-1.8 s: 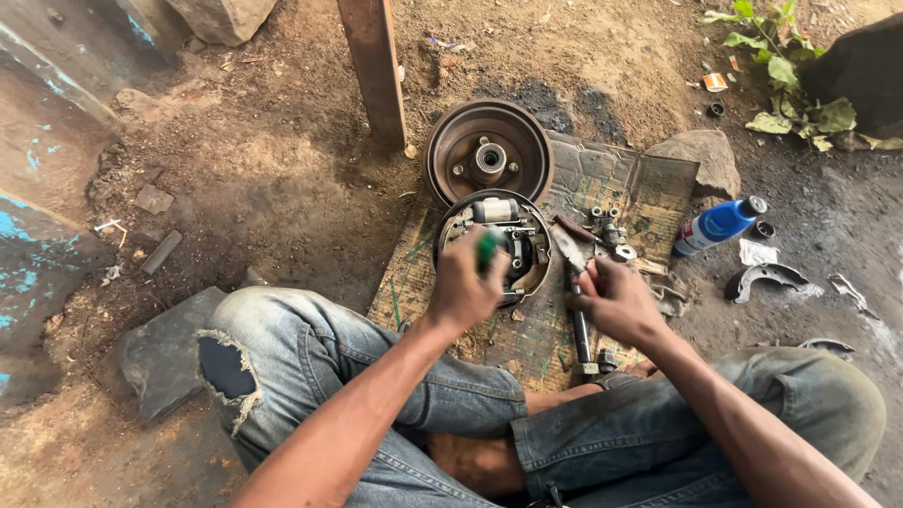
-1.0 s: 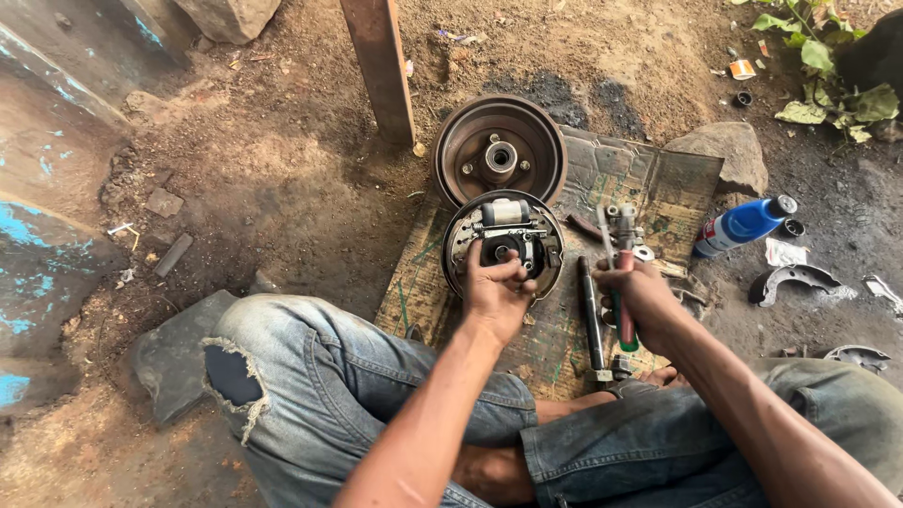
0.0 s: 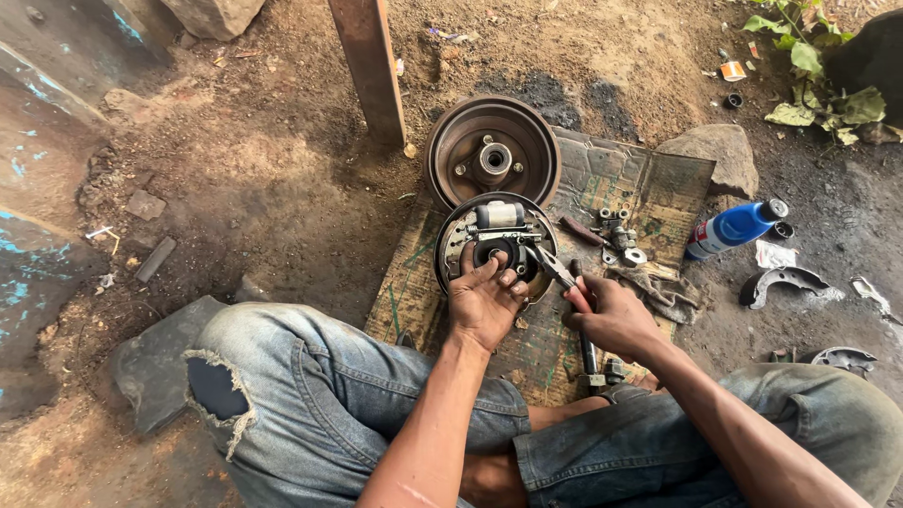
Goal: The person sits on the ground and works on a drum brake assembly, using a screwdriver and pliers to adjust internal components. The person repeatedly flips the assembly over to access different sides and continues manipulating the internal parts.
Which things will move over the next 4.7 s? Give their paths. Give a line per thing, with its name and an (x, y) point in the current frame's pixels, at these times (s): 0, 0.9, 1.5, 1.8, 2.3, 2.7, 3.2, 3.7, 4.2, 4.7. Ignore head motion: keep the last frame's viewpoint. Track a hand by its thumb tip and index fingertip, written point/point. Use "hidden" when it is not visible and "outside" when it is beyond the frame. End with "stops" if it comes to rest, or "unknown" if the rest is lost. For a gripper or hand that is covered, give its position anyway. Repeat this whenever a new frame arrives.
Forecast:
green-handled screwdriver: (574, 291) (575, 301) (483, 323) (469, 314) (480, 312) (486, 310) (494, 302) stops
red-handled pliers: (571, 288) (566, 297) (568, 275) (567, 288) (566, 292) (559, 291) (565, 373) (555, 364) (553, 362) (565, 348)
left hand: (493, 259)/(475, 240) (526, 282)/(523, 272) (501, 284)/(508, 288) (478, 267)/(479, 272) (487, 268)/(482, 273) (490, 267)/(485, 270) stops
right hand: (566, 319)/(576, 309) (552, 329)/(568, 315) (562, 307)/(562, 290) (558, 309)/(578, 293) (557, 318)/(574, 292) (558, 322)/(570, 279) (552, 343)/(574, 359) (562, 349)/(569, 351) (566, 349)/(574, 349) (577, 346)/(586, 341)

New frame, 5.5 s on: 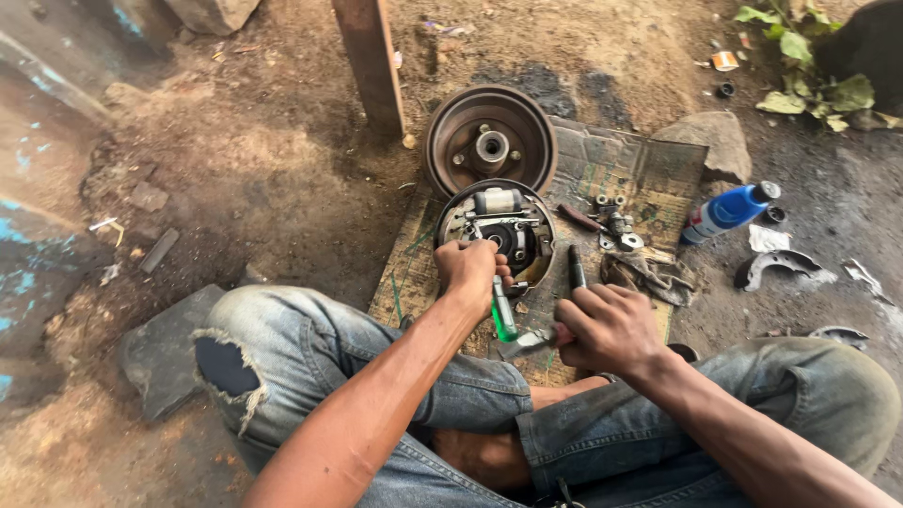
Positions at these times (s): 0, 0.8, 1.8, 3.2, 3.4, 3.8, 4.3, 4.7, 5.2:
green-handled screwdriver: (495, 282) (496, 281) (510, 284) (507, 284) (504, 283) (514, 294) (513, 285) stops
red-handled pliers: (556, 334) (554, 345) (571, 276) (523, 251) (541, 242) (560, 269) (555, 290) (548, 288) (547, 292)
left hand: (493, 246)/(485, 245) (491, 245)/(484, 245) (499, 234)/(475, 220) (480, 232)/(475, 221) (479, 233)/(471, 222) (489, 238)/(504, 244) (486, 238)/(499, 240) (486, 236)/(498, 243) (488, 240)/(486, 246)
right hand: (568, 318)/(573, 320) (563, 324)/(571, 325) (575, 288)/(580, 280) (536, 258)/(517, 231) (546, 252)/(541, 238) (553, 292)/(565, 283) (533, 303)/(519, 291) (525, 301)/(522, 287) (522, 300)/(506, 285)

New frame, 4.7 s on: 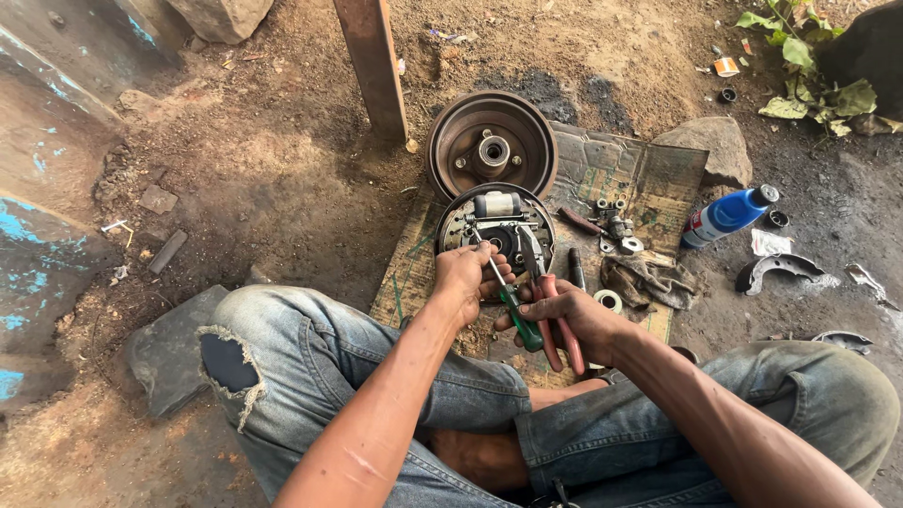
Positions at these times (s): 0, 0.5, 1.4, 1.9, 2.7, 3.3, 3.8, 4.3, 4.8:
green-handled screwdriver: (506, 289) (505, 291) (498, 280) (495, 278) (505, 287) (504, 287) (500, 287) (504, 283) (570, 274)
red-handled pliers: (546, 294) (545, 297) (557, 318) (557, 310) (571, 292) (574, 326) (564, 337) (580, 290) (595, 270)
left hand: (486, 242)/(498, 249) (488, 247)/(487, 252) (485, 271)/(510, 261) (479, 277)/(508, 262) (484, 283)/(515, 267) (478, 283)/(512, 271) (483, 287)/(511, 275) (482, 282)/(513, 267) (514, 283)/(538, 257)
right hand: (523, 306)/(521, 293) (520, 305)/(505, 290) (580, 312)/(577, 305) (582, 303)/(581, 305) (574, 304)/(578, 289) (559, 305)/(575, 317) (573, 321)/(572, 319) (585, 292)/(577, 274) (570, 257)/(561, 263)

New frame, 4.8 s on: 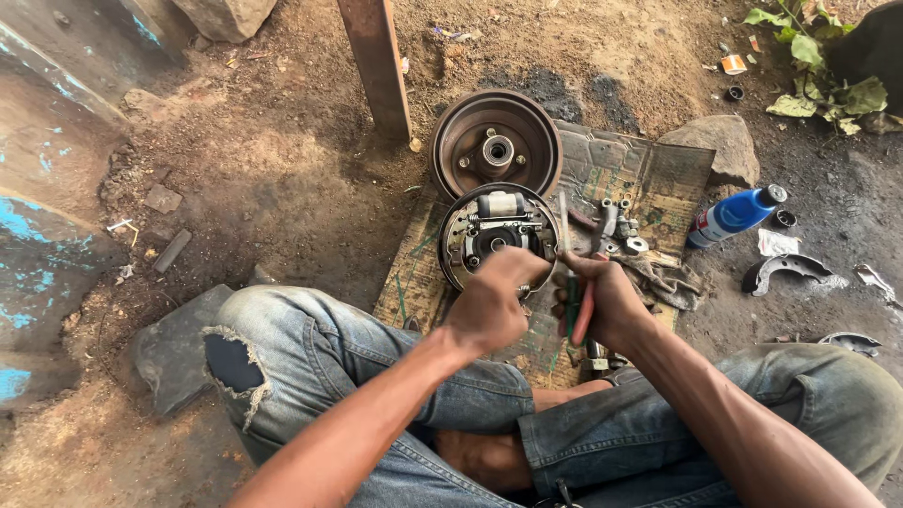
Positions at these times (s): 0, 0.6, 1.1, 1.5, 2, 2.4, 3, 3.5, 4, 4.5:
green-handled screwdriver: (570, 272) (574, 278) (567, 279) (568, 276) (559, 271) (558, 278) (605, 322) (599, 302) (592, 281) (560, 197)
red-handled pliers: (595, 268) (581, 268) (575, 269) (574, 265) (566, 261) (549, 267) (599, 285) stops
left hand: (514, 282)/(538, 256) (504, 255)/(474, 231) (514, 260)/(478, 231) (500, 252)/(476, 230) (496, 248)/(475, 230) stops
right hand: (569, 255)/(560, 261) (552, 274)/(560, 272) (548, 279)/(559, 274) (546, 276)/(557, 275) (541, 278)/(554, 272) (539, 295)/(549, 277) (596, 294)/(596, 263) (611, 329)/(616, 313) (588, 286)/(568, 266) (546, 201)/(554, 216)

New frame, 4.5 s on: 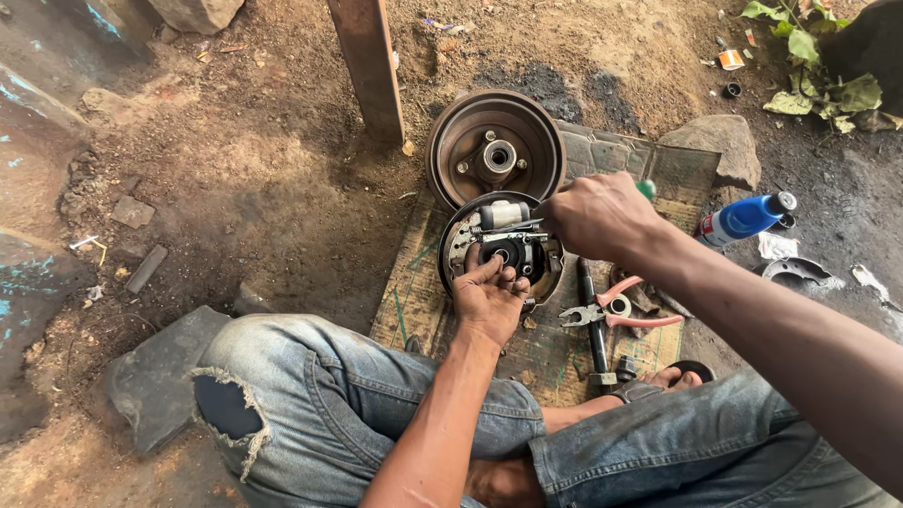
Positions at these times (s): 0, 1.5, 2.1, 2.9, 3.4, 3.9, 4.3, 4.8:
green-handled screwdriver: (571, 210) (553, 238) (557, 244) (554, 259) (543, 291) (503, 305) stops
right hand: (557, 214)/(564, 229) (519, 240)/(538, 247) (524, 242)/(529, 236) (518, 260)/(520, 243) (538, 293)/(528, 278) (497, 288)/(501, 274) (496, 285)/(489, 287) (492, 281)/(486, 284)

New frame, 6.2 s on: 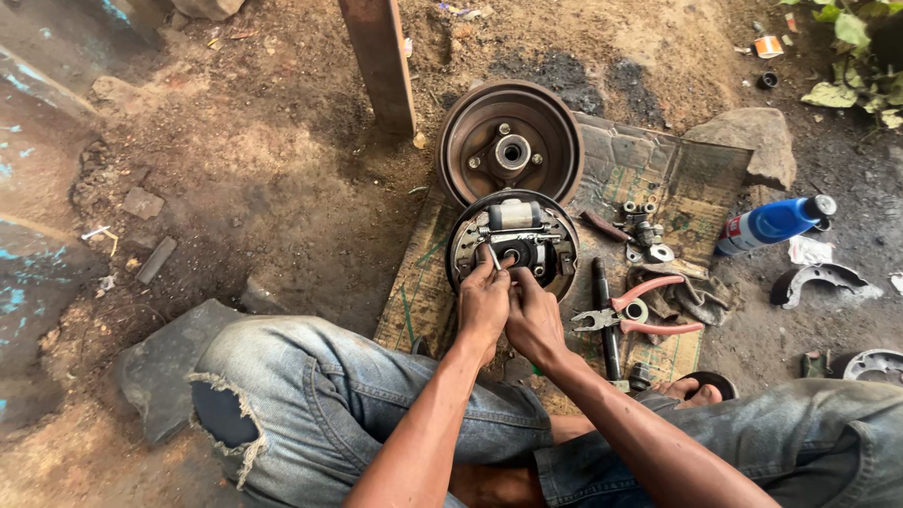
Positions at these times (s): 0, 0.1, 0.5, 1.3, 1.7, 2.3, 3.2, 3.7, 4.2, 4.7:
green-handled screwdriver: (512, 308) (512, 304) (511, 302) (516, 311) (517, 316) (554, 304) (566, 212) (566, 213) (569, 216) (571, 223)
left hand: (504, 273)/(501, 252) (504, 272)/(510, 256) (504, 273)/(514, 261) (504, 273)/(496, 249) (508, 278)/(489, 249) (504, 266)/(493, 249) (487, 247)/(478, 203) (491, 251)/(478, 206) (489, 247)/(478, 221) (491, 253)/(488, 214)
right hand: (507, 286)/(506, 277) (509, 290)/(511, 279) (509, 289)/(510, 281) (510, 286)/(511, 284) (510, 283)/(509, 289) (536, 294)/(547, 288) (528, 251)/(547, 188) (530, 251)/(546, 192) (533, 250)/(548, 191) (536, 259)/(548, 194)

